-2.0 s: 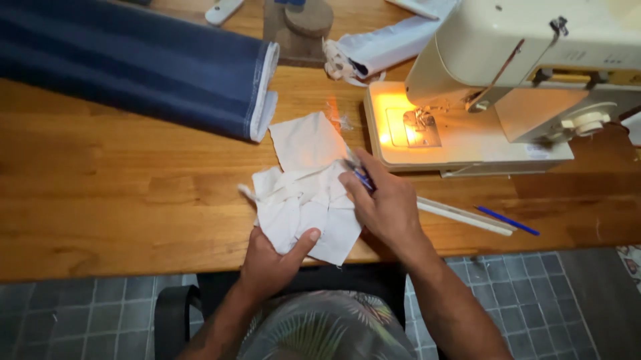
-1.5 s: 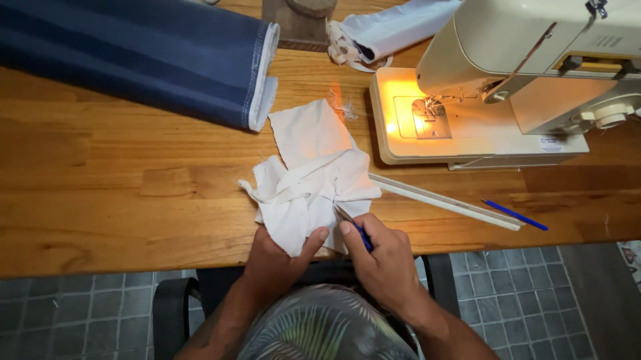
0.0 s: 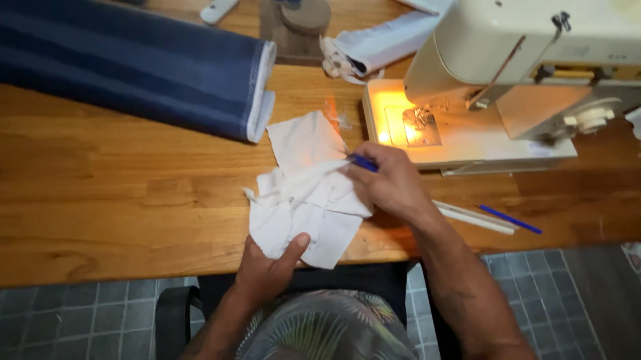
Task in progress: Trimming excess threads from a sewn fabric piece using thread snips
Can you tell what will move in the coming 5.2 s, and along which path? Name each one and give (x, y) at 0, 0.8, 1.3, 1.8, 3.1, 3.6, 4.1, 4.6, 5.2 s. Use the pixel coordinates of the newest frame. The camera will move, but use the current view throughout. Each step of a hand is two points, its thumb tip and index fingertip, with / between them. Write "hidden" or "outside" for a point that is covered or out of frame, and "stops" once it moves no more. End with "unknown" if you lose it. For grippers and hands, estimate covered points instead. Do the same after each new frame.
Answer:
white stitched fabric piece: (309, 210) (303, 220) (303, 222) (306, 228) (302, 231) (312, 234) (314, 236) (308, 239) (307, 240)
blue-handled thread snips: (361, 161) (361, 185) (340, 203) (337, 204) (320, 221) (356, 214) (370, 206) (328, 235) (328, 233)
left hand: (303, 237)/(296, 216) (281, 203)/(276, 216) (291, 227)/(285, 233) (294, 208)/(297, 215) (307, 220)/(307, 225) stops
right hand: (340, 169)/(351, 171) (342, 204)/(344, 177) (319, 208)/(319, 201) (317, 210)/(316, 212) (327, 219)/(329, 255) (328, 211)/(331, 211) (355, 199)/(347, 206) (336, 232)/(336, 262) (334, 222)/(331, 257)

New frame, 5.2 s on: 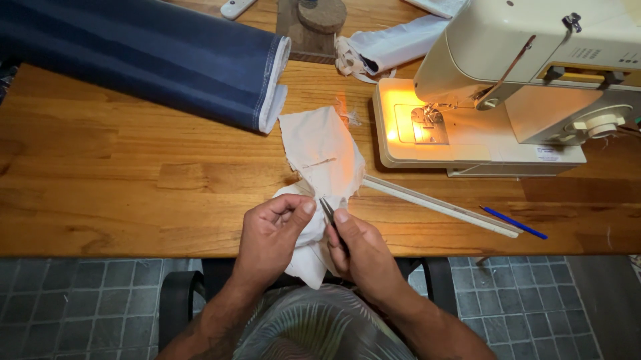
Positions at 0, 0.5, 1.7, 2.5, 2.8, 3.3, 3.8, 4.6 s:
white stitched fabric piece: (312, 228) (320, 231) (314, 222) (316, 222) (315, 222) (316, 221) (321, 222) (326, 215)
blue-handled thread snips: (334, 222) (361, 211) (338, 222) (334, 219) (333, 219) (333, 219) (368, 197) (388, 187)
left hand: (312, 205)/(316, 209) (316, 209)/(320, 211) (305, 207)/(305, 213) (305, 208)/(307, 213) (305, 209)/(306, 217) (306, 210)/(307, 218) (306, 212)/(306, 219) (294, 199)/(297, 224)
right hand: (340, 211)/(334, 246) (328, 206)/(336, 179) (342, 217)/(337, 247) (342, 220)/(341, 251) (342, 222)/(340, 252) (341, 221)/(342, 253) (367, 207)/(367, 232) (365, 174)/(368, 188)

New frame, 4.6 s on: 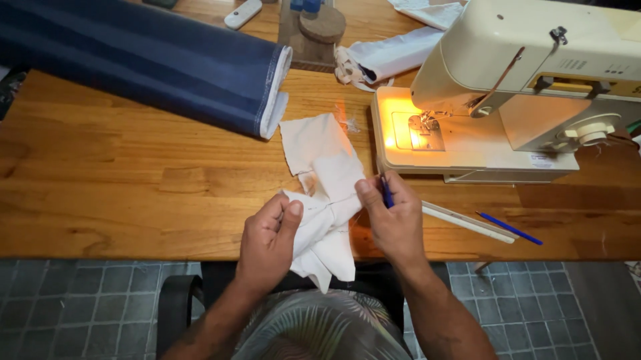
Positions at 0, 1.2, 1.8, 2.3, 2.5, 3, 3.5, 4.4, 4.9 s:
blue-handled thread snips: (386, 191) (335, 221) (334, 221) (334, 220) (333, 220) (374, 218) (396, 183) (337, 217) (372, 193)
left hand: (293, 203)/(296, 227) (300, 213)/(292, 235) (296, 209)/(286, 234) (300, 212)/(295, 233) (301, 214)/(290, 236) (295, 215)/(289, 235) (283, 206)/(287, 226) (290, 212)/(301, 220) (290, 216)/(306, 220)
right hand: (363, 179)/(366, 192) (343, 224)/(350, 254) (342, 225)/(354, 256) (342, 224)/(353, 253) (340, 224)/(349, 253) (355, 215)/(359, 226) (370, 178)/(372, 186) (347, 220)/(351, 252) (353, 192)/(346, 183)

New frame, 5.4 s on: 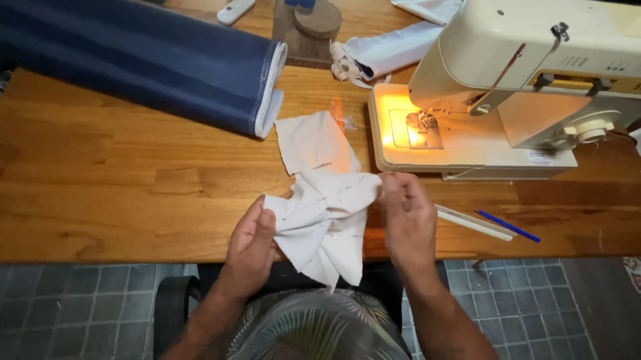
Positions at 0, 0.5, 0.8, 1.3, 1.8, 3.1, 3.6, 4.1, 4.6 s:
white stitched fabric piece: (322, 216) (320, 225) (318, 223) (320, 224) (320, 224) (329, 211) (343, 209) (326, 230) (305, 220)
blue-handled thread snips: (366, 218) (363, 248) (345, 227) (345, 227) (345, 228) (421, 192) (422, 192) (399, 201) (362, 250)
left hand: (274, 208)/(295, 217) (279, 231)/(287, 240) (287, 239)/(279, 252) (289, 239)/(280, 251) (287, 241)/(281, 252) (265, 228)/(278, 220) (320, 224)/(328, 213) (311, 250)/(320, 208) (313, 241)/(298, 210)
right hand: (390, 176)/(379, 188) (359, 262)/(368, 274) (359, 230)/(353, 265) (357, 229)/(352, 264) (358, 232)/(360, 270) (387, 180)/(406, 201) (386, 187)/(394, 197) (373, 190)/(380, 200) (368, 243)/(366, 274)

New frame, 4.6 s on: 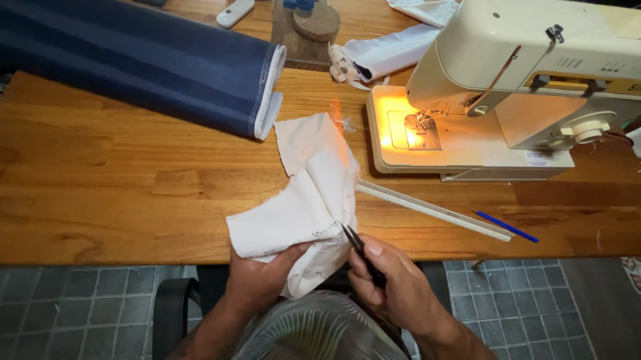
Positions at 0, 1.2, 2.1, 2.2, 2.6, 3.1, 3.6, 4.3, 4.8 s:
white stitched fabric piece: (303, 220) (297, 219) (302, 215) (301, 204) (308, 215) (310, 209) (307, 210) (312, 214) (311, 216)
blue-handled thread snips: (361, 250) (346, 249) (382, 208) (411, 200) (408, 192) (467, 298) (342, 237) (343, 230) (348, 232)
left hand: (311, 241)/(297, 211) (288, 244)/(264, 221) (289, 234)/(276, 210) (270, 219)/(261, 199) (277, 220)/(292, 205) (278, 220)/(280, 195) (279, 227)/(282, 204) (287, 233)/(289, 209) (287, 232)/(289, 206)
right hand: (367, 243)/(365, 274) (355, 246)/(358, 282) (354, 209)/(353, 195) (383, 197)/(400, 214) (389, 182)/(390, 185) (473, 313)/(464, 264) (353, 229)/(339, 259) (351, 234)/(345, 267) (357, 240)/(342, 266)

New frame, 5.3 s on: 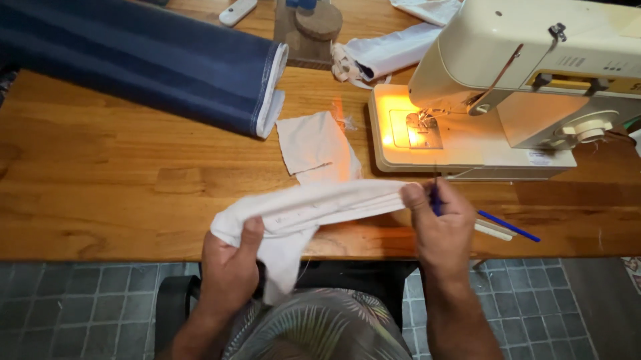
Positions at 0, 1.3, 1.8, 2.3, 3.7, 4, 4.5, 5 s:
white stitched fabric piece: (302, 215) (316, 233) (288, 235) (288, 235) (290, 233) (312, 223) (311, 223) (304, 226)
blue-handled thread snips: (436, 194) (408, 176) (330, 244) (330, 242) (342, 218) (388, 209) (395, 199) (331, 238)
left hand: (256, 216)/(269, 207) (320, 235)/(313, 210) (313, 233)/(297, 223) (313, 232)/(295, 221) (309, 237)/(294, 217) (297, 228)/(287, 211) (306, 228)/(293, 217) (310, 233)/(297, 222)
right hand: (408, 186)/(413, 200) (399, 166)/(399, 154) (338, 248)/(340, 279) (338, 248)/(341, 277) (344, 219)/(355, 246) (370, 206)/(369, 211) (383, 195)/(386, 214) (344, 239)/(345, 275)

